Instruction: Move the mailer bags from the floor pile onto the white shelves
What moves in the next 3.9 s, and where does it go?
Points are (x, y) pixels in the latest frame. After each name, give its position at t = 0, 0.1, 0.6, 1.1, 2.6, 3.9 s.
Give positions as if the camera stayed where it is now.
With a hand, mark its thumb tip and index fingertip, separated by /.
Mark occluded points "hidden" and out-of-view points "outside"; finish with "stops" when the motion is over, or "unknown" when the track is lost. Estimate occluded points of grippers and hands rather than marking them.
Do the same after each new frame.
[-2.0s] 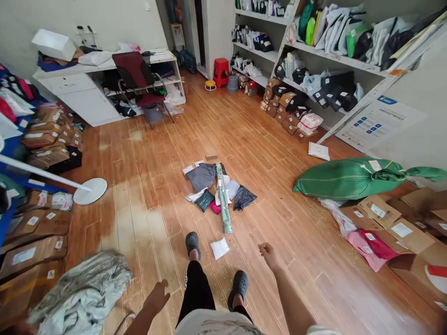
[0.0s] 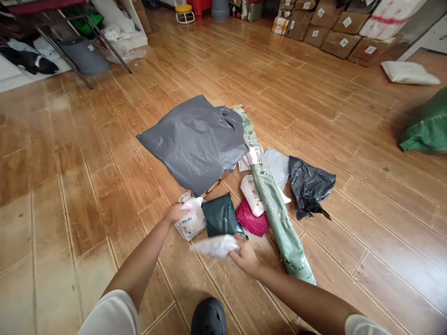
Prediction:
small white square mailer: (215, 246) (221, 226) (217, 217) (214, 221) (212, 221) (204, 227)
crinkled grey-white labelled mailer: (191, 219) (192, 220) (193, 239) (193, 247) (206, 263) (220, 261)
dark green mailer: (221, 216) (221, 216) (221, 216) (221, 216) (219, 250) (219, 248)
white padded mailer: (252, 195) (252, 195) (252, 195) (252, 195) (262, 192) (266, 208)
left hand: (191, 209)/(186, 207) (193, 211)/(188, 207) (183, 237)/(189, 234) (200, 228)/(202, 228) (212, 237)/(214, 237) (209, 235)/(208, 235)
right hand: (228, 250)/(226, 247) (230, 237)/(231, 235) (221, 229)/(238, 224) (223, 238)/(228, 225) (284, 207)/(279, 199) (293, 161)/(290, 171)

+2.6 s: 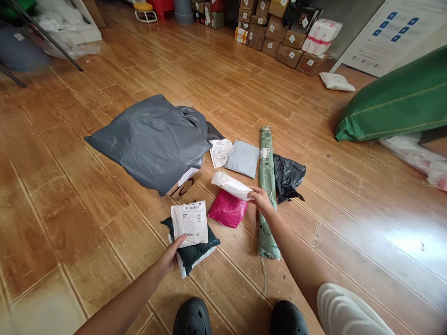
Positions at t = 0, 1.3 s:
crinkled grey-white labelled mailer: (181, 263) (196, 261)
white padded mailer: (231, 185) (233, 198)
right hand: (249, 195)/(246, 189) (253, 153)/(252, 163)

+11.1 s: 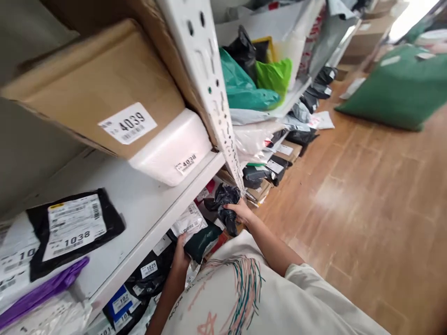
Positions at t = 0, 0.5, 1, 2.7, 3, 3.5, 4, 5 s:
small white square mailer: (189, 221) (212, 238) hidden hidden hidden hidden hidden hidden
dark green mailer: (203, 242) (198, 222) hidden hidden hidden hidden hidden (204, 198)
light grey flat mailer: hidden hidden hidden (214, 221) (209, 223) (210, 226) (211, 221) (243, 224)
crumpled black mailer: (226, 205) (209, 200) hidden hidden hidden hidden hidden hidden
left hand: (187, 233)/(190, 231) (192, 217)/(195, 218) (198, 195)/(203, 194) unknown
right hand: (225, 206)/(227, 199) (213, 209)/(215, 197) (205, 188)/(207, 180) (224, 218)/(221, 215) (227, 224)/(225, 224) (227, 227)/(229, 221) (222, 224)/(223, 216) (249, 220)/(246, 217)

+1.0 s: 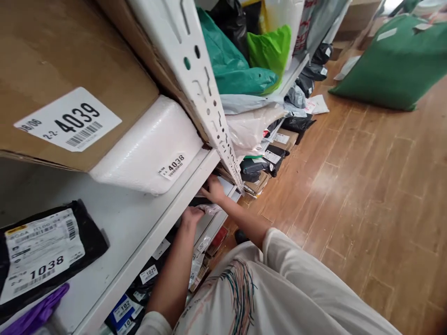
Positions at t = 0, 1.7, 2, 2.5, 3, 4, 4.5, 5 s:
light grey flat mailer: hidden (212, 222) (207, 226) (208, 229) (208, 223) (243, 222) (239, 212) (235, 207)
right hand: (200, 188)/(202, 179) (223, 219)/(219, 215) (227, 225)/(224, 226) (227, 230)/(229, 222) (220, 227)/(221, 216) (249, 218)/(246, 214) (236, 214)/(227, 218) (233, 213)/(224, 217)

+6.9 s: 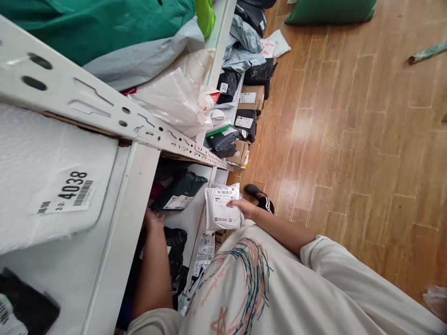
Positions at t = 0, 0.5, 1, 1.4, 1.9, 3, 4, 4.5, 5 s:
small white square mailer: (223, 207) (224, 238) outside outside hidden outside outside outside outside
right hand: (228, 207)/(223, 200) (230, 248)/(216, 235) unknown

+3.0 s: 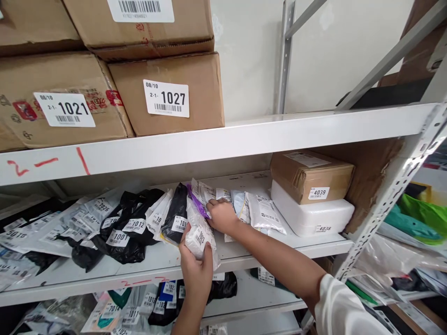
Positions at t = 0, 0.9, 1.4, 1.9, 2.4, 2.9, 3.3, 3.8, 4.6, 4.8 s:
light grey flat mailer: (240, 206) (240, 206) (251, 214) (250, 212) (256, 205) (252, 211) (251, 205) (255, 204) (250, 205) (250, 203)
white plastic mailer labelled 1023: (200, 238) (209, 220) (201, 226) (200, 222) (198, 228) (198, 228) hidden hidden hidden hidden
purple mailer: (198, 204) (217, 222) (212, 223) (210, 219) (220, 226) (216, 231) (220, 233) (217, 234) (219, 239) (220, 239)
white mailer labelled 1035: (222, 197) (222, 197) (228, 212) (226, 211) (241, 220) (233, 221) (240, 213) (241, 209) (238, 218) (238, 215)
left hand: (206, 240)/(189, 228) (210, 202)/(220, 191) (208, 214)/(211, 202) (214, 210)/(218, 201) (215, 210)/(219, 209) (219, 218)/(221, 202) (217, 209)/(225, 199) (221, 213)/(222, 209) (216, 219)/(219, 212) (213, 218)/(215, 213)
right hand: (208, 219)/(209, 210) (221, 244)/(215, 210) (263, 241)/(264, 205) (256, 238)/(259, 203) (265, 219)/(264, 200) (249, 244)/(253, 208) (249, 231)/(254, 208) (256, 225)/(258, 210) (246, 247)/(252, 215) (249, 234)/(252, 213)

